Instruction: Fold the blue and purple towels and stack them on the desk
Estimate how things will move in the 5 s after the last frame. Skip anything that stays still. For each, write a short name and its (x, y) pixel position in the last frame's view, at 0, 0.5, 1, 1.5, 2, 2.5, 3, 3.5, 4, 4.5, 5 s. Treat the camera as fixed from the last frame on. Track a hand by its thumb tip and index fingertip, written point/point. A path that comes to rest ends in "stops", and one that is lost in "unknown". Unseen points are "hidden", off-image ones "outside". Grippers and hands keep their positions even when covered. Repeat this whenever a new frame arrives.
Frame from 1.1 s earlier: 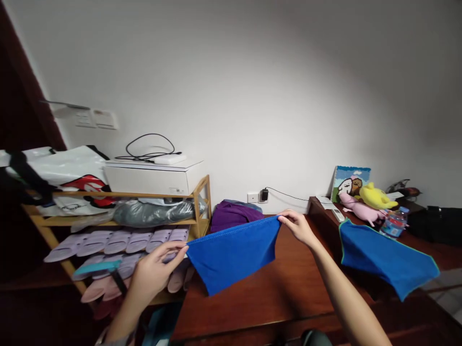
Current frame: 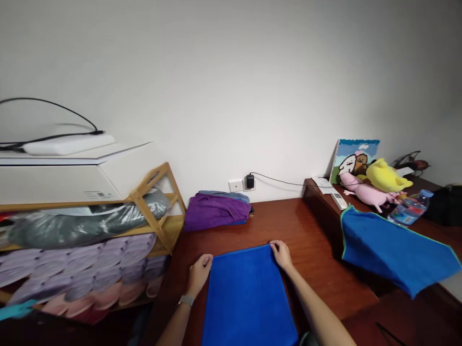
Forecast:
royal blue towel: (247, 298) (248, 308) (250, 308) (250, 305) (251, 307) (249, 302) (247, 286) (243, 284) (243, 283) (249, 288) (248, 286)
left hand: (212, 258)/(213, 259) (212, 261)/(214, 261) (212, 259)/(216, 259) (213, 256)/(215, 255) (213, 257)/(216, 256) (214, 250)/(217, 250) (217, 244)/(220, 243) (234, 252)/(234, 240) (237, 252)/(239, 239) (239, 265)/(239, 251) (240, 293)/(241, 274)
right hand: (271, 244)/(268, 245) (273, 247)/(271, 246) (273, 246)/(271, 246) (273, 244)/(271, 243) (272, 244)/(271, 244) (273, 242)/(270, 241) (270, 234)/(269, 232) (247, 247)/(249, 235) (253, 244)/(255, 231) (265, 252)/(266, 241) (250, 283)/(251, 266)

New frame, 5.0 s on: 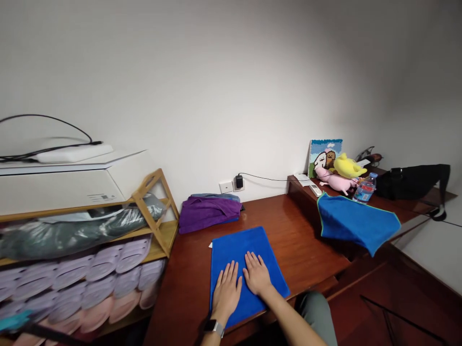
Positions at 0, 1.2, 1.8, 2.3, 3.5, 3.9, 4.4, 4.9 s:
left hand: (237, 278)/(237, 263) (243, 289)/(242, 272) (232, 288)/(228, 271) (232, 275)/(227, 260) (234, 244)/(230, 235) (228, 243)/(222, 235) (228, 257)/(225, 245) (239, 275)/(241, 260)
right hand: (245, 267)/(245, 254) (250, 280)/(250, 265) (263, 269)/(264, 255) (259, 259)/(261, 248) (244, 237)/(246, 229) (258, 231)/(261, 224) (248, 247)/(249, 237) (242, 268)/(243, 255)

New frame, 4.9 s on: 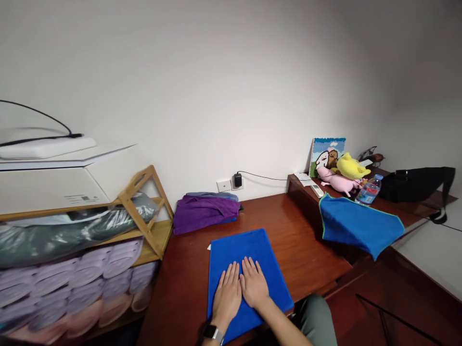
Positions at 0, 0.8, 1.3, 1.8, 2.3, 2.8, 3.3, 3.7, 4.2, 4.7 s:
left hand: (237, 280)/(239, 264) (239, 294)/(238, 276) (227, 296)/(224, 278) (243, 295)/(245, 276) (229, 311)/(227, 289) (239, 287)/(236, 271) (237, 262)/(237, 250) (220, 264)/(216, 253) (219, 249)/(215, 240) (237, 266)/(236, 253)
right hand: (240, 274)/(241, 259) (242, 286)/(242, 269) (259, 275)/(260, 259) (246, 288)/(247, 271) (268, 286)/(271, 269) (256, 272)/(258, 257) (243, 257)/(243, 245) (261, 245)/(263, 236) (254, 238)/(257, 228) (246, 256)/(245, 245)

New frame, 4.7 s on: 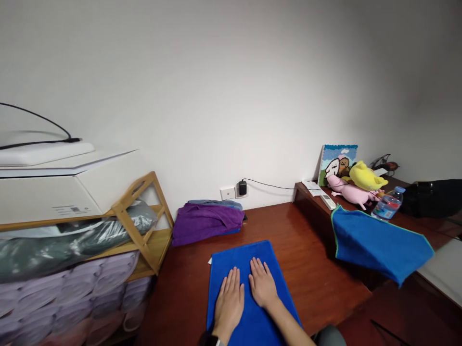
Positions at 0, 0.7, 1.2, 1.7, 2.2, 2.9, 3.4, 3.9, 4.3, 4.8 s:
royal blue towel: (247, 293) (249, 300) (249, 305) (250, 301) (248, 303) (248, 302) (248, 294) (246, 289) (248, 291) (247, 286)
left hand: (240, 285)/(240, 269) (233, 317)/(235, 294) (245, 330)/(248, 304) (242, 328)/(244, 303) (228, 338)/(227, 310) (224, 323)/(222, 299) (223, 301)/(220, 283) (237, 264)/(235, 251) (224, 270)/(222, 257) (222, 268)/(220, 256)
right hand: (251, 274)/(250, 260) (261, 300)/(260, 281) (254, 322)/(253, 297) (265, 318)/(265, 293) (282, 312)/(284, 290) (273, 293)/(274, 276) (262, 274)/(265, 260) (248, 257)/(248, 245) (261, 253)/(263, 241) (261, 257)/(262, 245)

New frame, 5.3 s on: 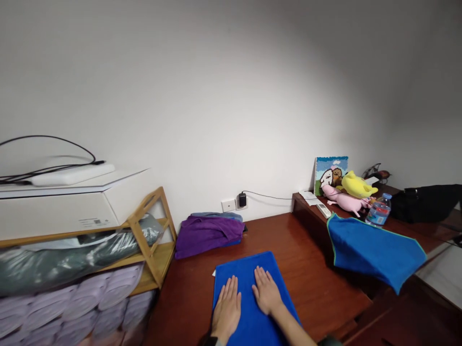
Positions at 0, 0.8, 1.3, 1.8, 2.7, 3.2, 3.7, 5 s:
royal blue towel: (250, 301) (252, 309) (254, 304) (252, 296) (379, 243) (380, 253) stops
purple towel: (208, 235) (208, 235) (208, 235) (208, 235) (208, 235) (208, 235) (208, 234) (212, 300)
right hand: (253, 285)/(253, 269) (270, 302)/(271, 284) (282, 269)/(279, 264) (265, 254)/(270, 259) (412, 212)/(422, 212) (299, 293)/(293, 295) (227, 247)/(225, 244) (255, 213)/(257, 209)

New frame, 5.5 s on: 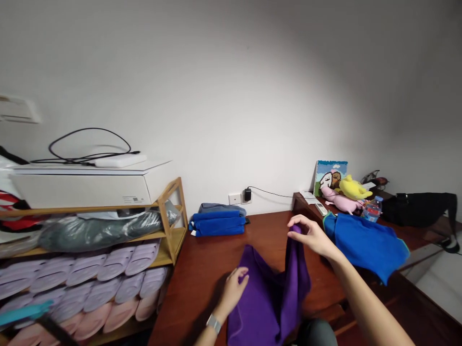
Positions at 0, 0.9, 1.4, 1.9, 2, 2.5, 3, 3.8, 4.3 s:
purple towel: (269, 293) (303, 276) (291, 264) (253, 288) (250, 285) (250, 279) (246, 275) stops
left hand: (249, 276)/(253, 269) (223, 258)/(227, 255) (138, 256)/(136, 253) (186, 244)/(183, 251) (196, 252)/(197, 254) (204, 272)/(200, 263) (202, 267)/(201, 258) (208, 266)/(202, 255) (206, 265)/(203, 255)
right hand: (288, 233)/(289, 227) (377, 223)/(366, 221) (439, 238)/(450, 224) (327, 225)/(322, 223) (307, 232)/(304, 230) (292, 258)/(291, 250) (287, 246)/(288, 240) (286, 247)/(289, 238) (291, 245)/(292, 237)

